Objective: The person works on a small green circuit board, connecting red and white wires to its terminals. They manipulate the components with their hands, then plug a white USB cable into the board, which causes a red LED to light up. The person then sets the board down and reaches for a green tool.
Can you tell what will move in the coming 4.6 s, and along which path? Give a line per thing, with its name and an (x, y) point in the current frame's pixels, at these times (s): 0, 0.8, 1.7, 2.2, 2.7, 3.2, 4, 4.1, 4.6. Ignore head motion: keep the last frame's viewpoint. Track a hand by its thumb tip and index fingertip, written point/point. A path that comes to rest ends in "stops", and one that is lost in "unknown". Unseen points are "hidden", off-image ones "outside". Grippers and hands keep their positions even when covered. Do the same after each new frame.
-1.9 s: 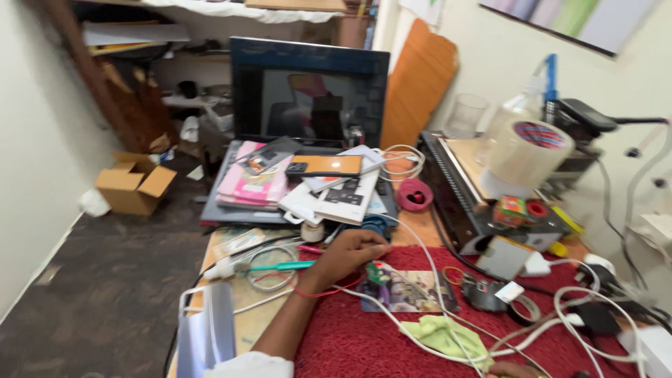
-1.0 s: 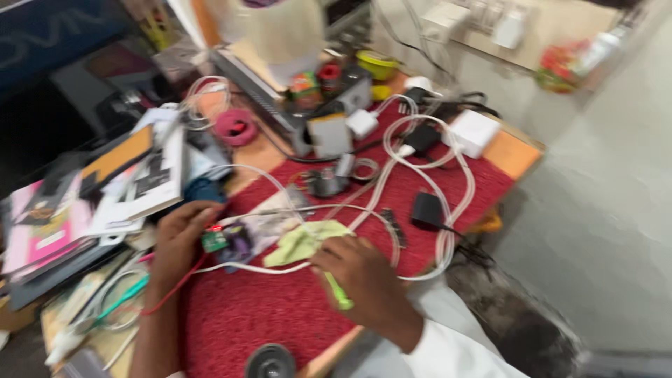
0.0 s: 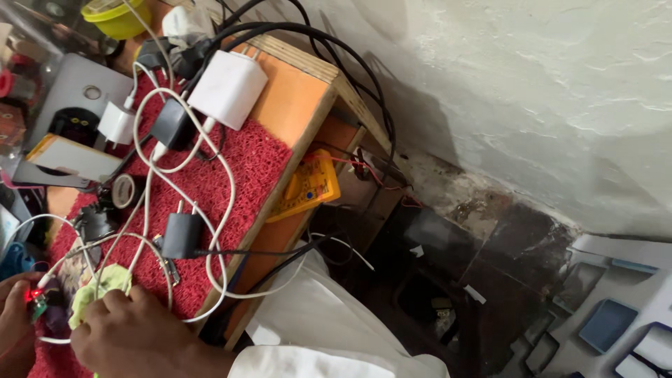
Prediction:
green screwdriver: (369, 270) (519, 273) hidden hidden hidden (605, 344) outside outside outside
small green circuit board: (38, 302) (309, 290) stops
orange sliding keyboard tray: (278, 231) (278, 231) (278, 231) (278, 231) (278, 231) (408, 374) outside outside outside
left hand: (22, 277)/(44, 278) (347, 221)/(352, 195) (320, 366)/(317, 365) outside outside outside outside outside outside
right hand: (90, 348)/(104, 330) (497, 254)/(504, 252) unknown

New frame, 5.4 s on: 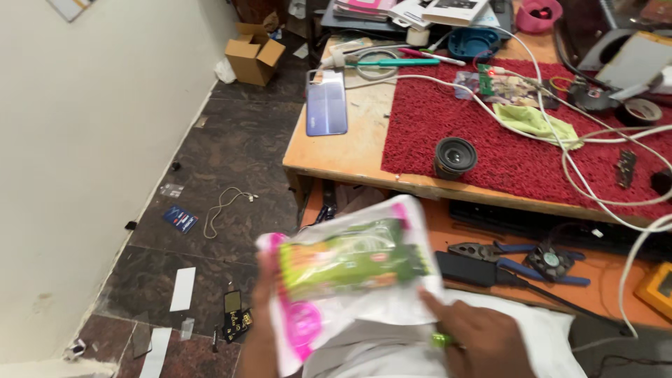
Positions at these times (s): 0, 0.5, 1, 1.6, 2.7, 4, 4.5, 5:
green screwdriver: (441, 339) (348, 284) (347, 265) hidden (541, 272) (569, 283) (560, 274) (588, 281)
white plastic packet with green and pink print: (349, 281) (245, 248) (249, 246) (340, 226) (346, 199) stops
small black cooling fan: (550, 260) (550, 260) (550, 260) (550, 260) (550, 260) (531, 273) (527, 275) (549, 273)
folded bright green cloth: (400, 238) (400, 238) (400, 238) (412, 221) (409, 212) stops
left hand: (262, 256)/(317, 248) (197, 281)/(218, 260) (238, 284)/(227, 245) (355, 292)/(371, 229) (404, 266)/(406, 223) (422, 275)/(439, 255) (412, 275)/(425, 253) (413, 276)/(423, 254)
right hand: (449, 337)/(424, 291) (362, 277)/(340, 236) (344, 272)/(344, 236) (392, 249)/(395, 227) (534, 283)/(527, 257) (551, 278)/(560, 268) (542, 273)/(551, 266) (570, 273)/(580, 271)

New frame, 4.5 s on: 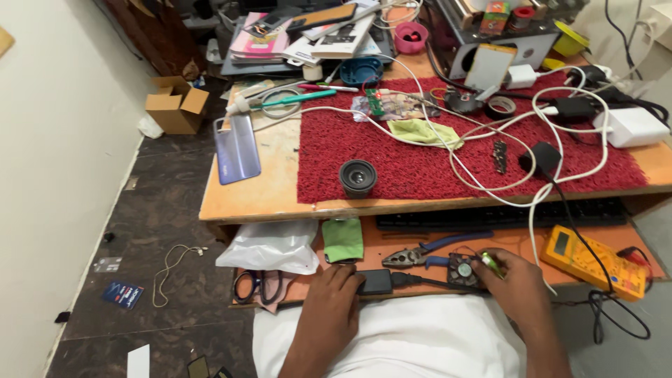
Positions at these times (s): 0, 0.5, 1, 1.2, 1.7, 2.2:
green screwdriver: (490, 262) (517, 262) (508, 261) (438, 273) (468, 271) (482, 273)
small black cooling fan: (464, 270) (485, 262) (465, 265) (401, 285) (368, 283) (364, 282)
left hand: (354, 301)/(360, 276) (356, 301)/(360, 277) (376, 296)/(365, 268) (390, 298)/(374, 255) (367, 283)/(359, 257) (359, 282)/(351, 261)
right hand: (475, 266)/(483, 256) (501, 258)/(509, 254) (482, 261)/(483, 259) (419, 276)/(420, 269) (473, 277)/(463, 264) (493, 278)/(482, 267)

